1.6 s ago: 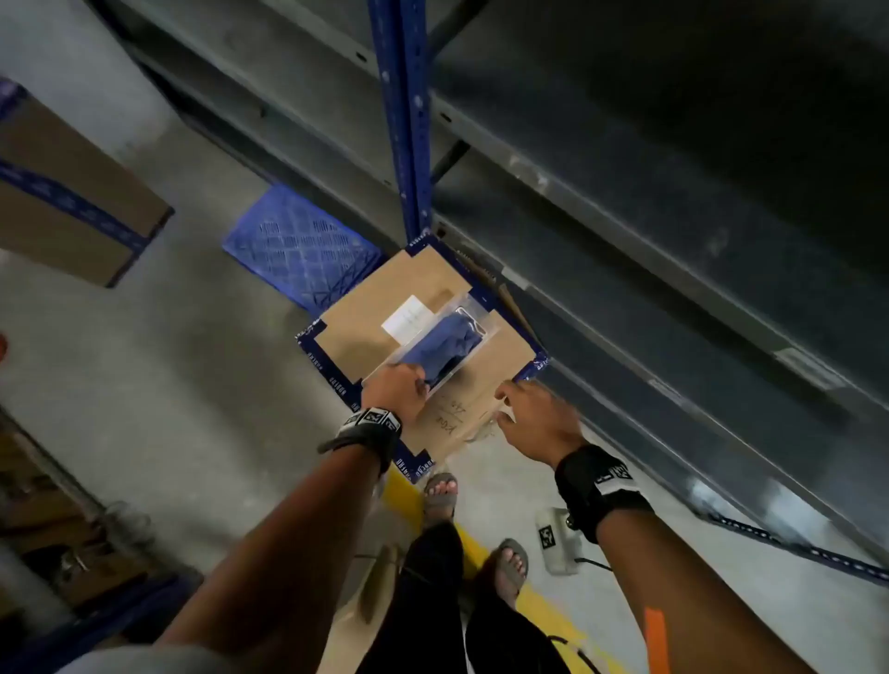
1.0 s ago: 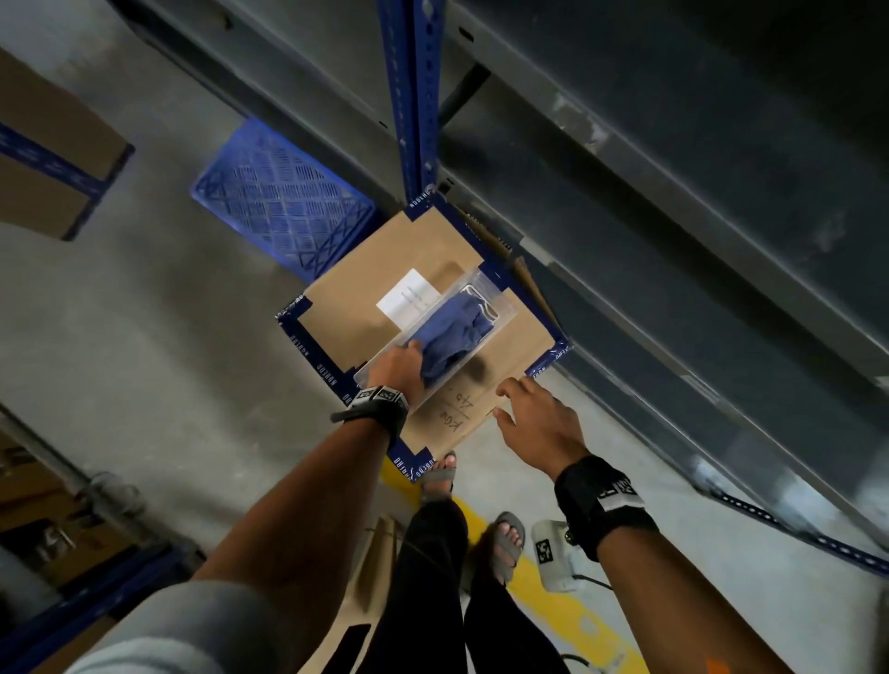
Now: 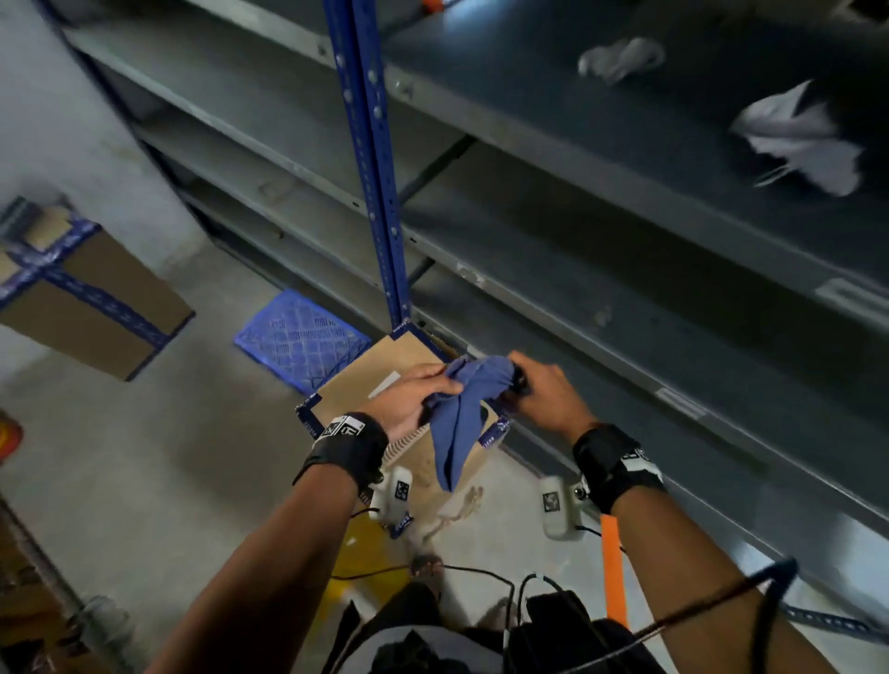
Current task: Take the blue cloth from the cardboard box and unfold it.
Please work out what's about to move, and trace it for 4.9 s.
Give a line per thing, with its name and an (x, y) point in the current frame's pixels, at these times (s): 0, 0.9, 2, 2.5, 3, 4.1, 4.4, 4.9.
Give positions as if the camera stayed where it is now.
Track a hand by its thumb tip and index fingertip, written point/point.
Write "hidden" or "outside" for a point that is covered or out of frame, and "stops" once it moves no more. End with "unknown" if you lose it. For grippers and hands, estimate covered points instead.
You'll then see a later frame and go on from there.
blue cloth: (463, 406) (631, 473) (608, 345) (597, 367) (590, 372) (605, 332) (580, 310) (508, 161)
left hand: (466, 392)/(474, 381) (601, 421)/(614, 404) (545, 279)/(533, 266) (609, 334)/(592, 323) (605, 399)/(608, 358) (553, 249)/(570, 247) (518, 210)/(536, 209) (453, 59)/(468, 46)
right hand: (496, 396)/(509, 381) (689, 480)/(682, 467) (757, 345)/(753, 357) (658, 334)/(657, 347) (615, 369)/(614, 317) (703, 300)/(696, 270) (685, 229)/(689, 199) (606, 132)/(603, 85)

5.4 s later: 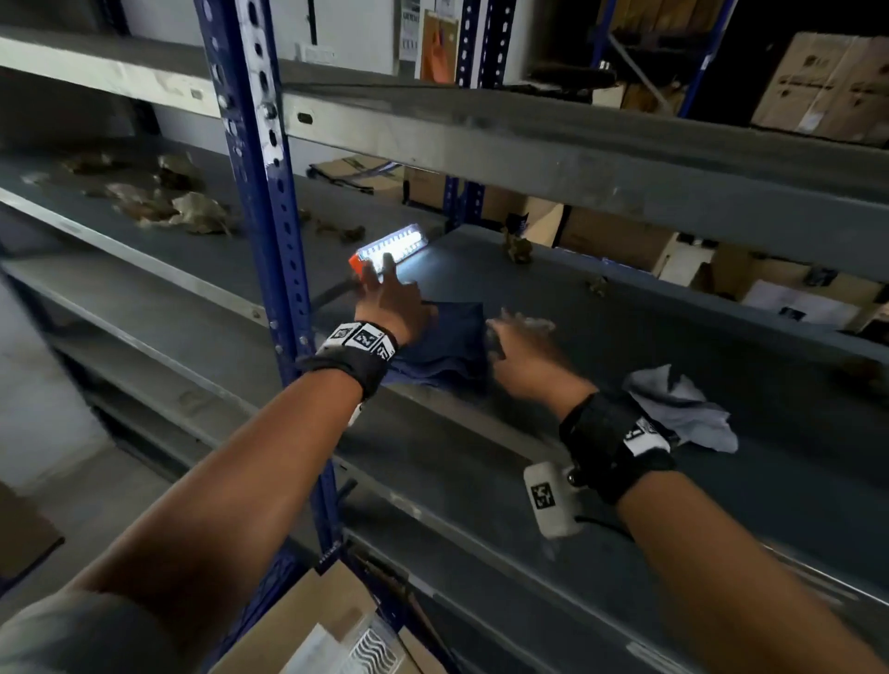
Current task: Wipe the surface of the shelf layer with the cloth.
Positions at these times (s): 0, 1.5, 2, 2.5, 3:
blue cloth: (442, 343) (526, 375) (620, 407) (723, 445) (795, 484)
crumpled white paper: (682, 409) (682, 409) (682, 409) outside outside
small clear plastic wrapper: (533, 325) (533, 325) (533, 325) (832, 435) outside
left hand: (432, 305)/(411, 291) (564, 383)/(556, 363) (649, 407)/(641, 380) (767, 455)/(734, 419) (849, 491)/(832, 454)
right hand: (497, 352)/(486, 324) (651, 455)/(672, 431) (741, 511)/(759, 495) (860, 574)/(846, 535) (888, 617)/(887, 576)

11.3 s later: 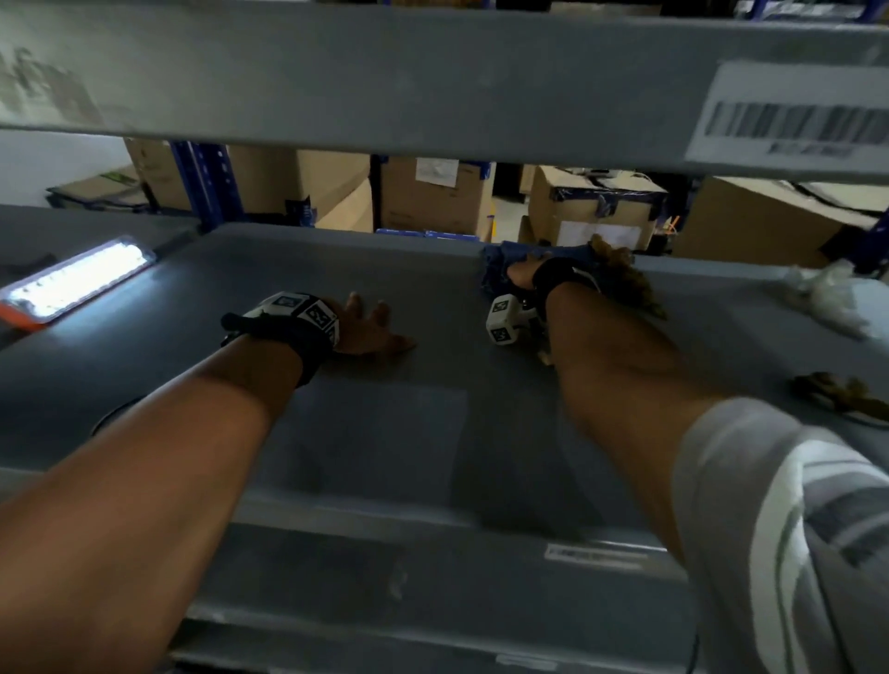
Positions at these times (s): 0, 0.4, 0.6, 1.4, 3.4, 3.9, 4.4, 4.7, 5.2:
blue cloth: (535, 270) (603, 304) (558, 312) (542, 403) (636, 308) (748, 370) (659, 329) (649, 298) (696, 284)
crumpled brown scrap: (611, 258) (709, 297) (719, 299) (719, 299) (746, 306) outside outside stops
crumpled brown scrap: (636, 292) (725, 334) (735, 340) (735, 340) (804, 340) outside outside stops
long brown scrap: (838, 395) (838, 395) (838, 395) (838, 395) (838, 395) outside outside stops
left hand: (412, 343)/(381, 305) (421, 362)/(392, 327) (424, 376)/(397, 354) (399, 408)/(379, 366) unknown
right hand: (504, 271)/(520, 265) (557, 299)/(593, 291) (509, 314)/(549, 290) (504, 403)/(521, 368) (615, 306)/(632, 292) (692, 356)/(721, 345) (632, 326)/(643, 315) (629, 302)/(643, 284) (692, 287)/(695, 281)

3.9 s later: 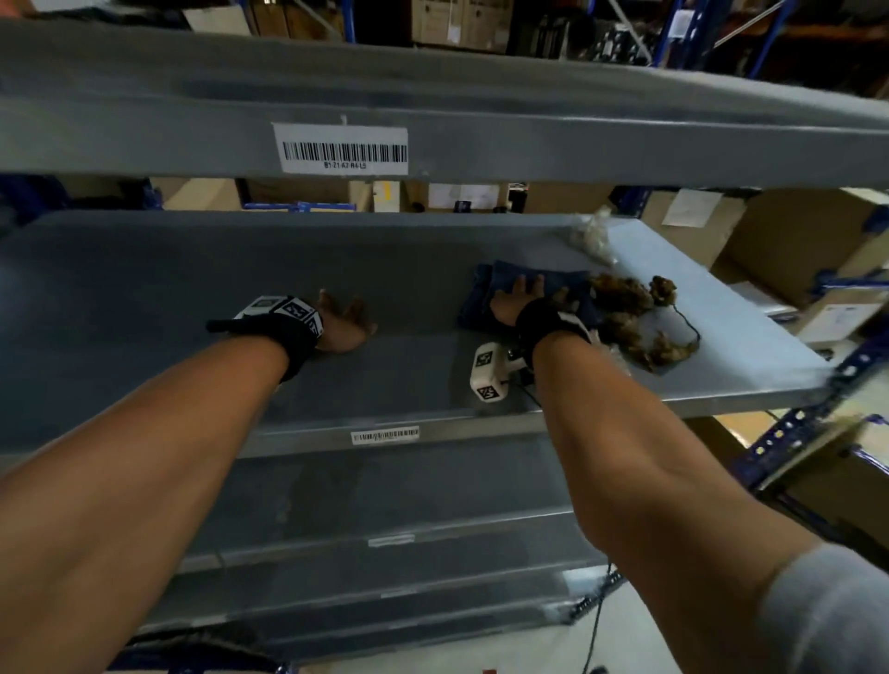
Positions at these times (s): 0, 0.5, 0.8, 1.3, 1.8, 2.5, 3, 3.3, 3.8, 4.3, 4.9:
blue cloth: (528, 297) (477, 275) (466, 251) (506, 236) (494, 255) (472, 294) (586, 326) (599, 352) (586, 343) (631, 374) (832, 319)
small clear plastic wrapper: (499, 329) (499, 329) (499, 329) (499, 329) (499, 329) (499, 329) (699, 407) hidden hidden hidden hidden
crumpled whitish plastic bag: (594, 236) (594, 236) (594, 236) (595, 230) (652, 241) stops
crumpled brown scrap: (620, 292) (620, 293) (620, 293) (620, 293) (620, 293) (620, 293) (691, 361) (702, 378) (691, 376) (716, 508) outside
long brown scrap: (667, 352) (713, 336) stops
right hand: (486, 292)/(515, 282) (452, 275)/(469, 265) (447, 255)/(463, 240) (500, 239)/(507, 233) unknown

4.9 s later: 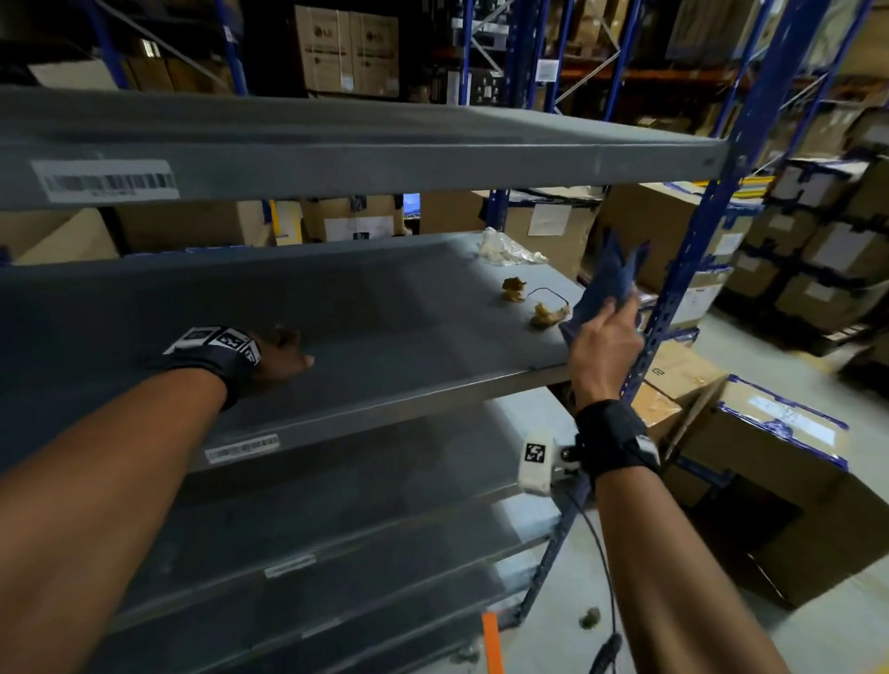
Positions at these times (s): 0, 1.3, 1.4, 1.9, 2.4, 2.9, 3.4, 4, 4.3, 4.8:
blue cloth: (606, 289) (507, 287) (501, 286) (503, 278) (537, 231) (482, 254) (480, 252) (447, 269) (441, 278) (441, 323)
crumpled whitish plastic bag: (507, 249) (507, 249) (507, 249) (507, 249) (507, 249) (481, 257) (452, 267) hidden hidden hidden
long brown scrap: (549, 315) (474, 285) (469, 286) (480, 307) (480, 307) (480, 307) (480, 307) (480, 307) (480, 307) (485, 359)
small brown scrap: (514, 289) (459, 276) (453, 277) (421, 289) (421, 289) (421, 289) (421, 289) (421, 289) (419, 300) (410, 347)
left hand: (318, 351)/(288, 328) (357, 337)/(331, 320) (356, 338)/(330, 321) (357, 338)/(331, 323) (355, 338)/(329, 320) (357, 332)/(333, 325) (358, 333)/(330, 322) (356, 333)/(331, 323) (359, 328)/(338, 327) (361, 344)/(335, 332)
right hand: (615, 299)/(630, 284) (497, 286)/(501, 289) (494, 295)/(491, 292) (507, 271)/(490, 262) (540, 206)/(536, 206) (481, 259)/(475, 244) (489, 250)/(473, 245) (446, 259)/(437, 252) (441, 265)/(434, 265) (432, 308)/(423, 320)

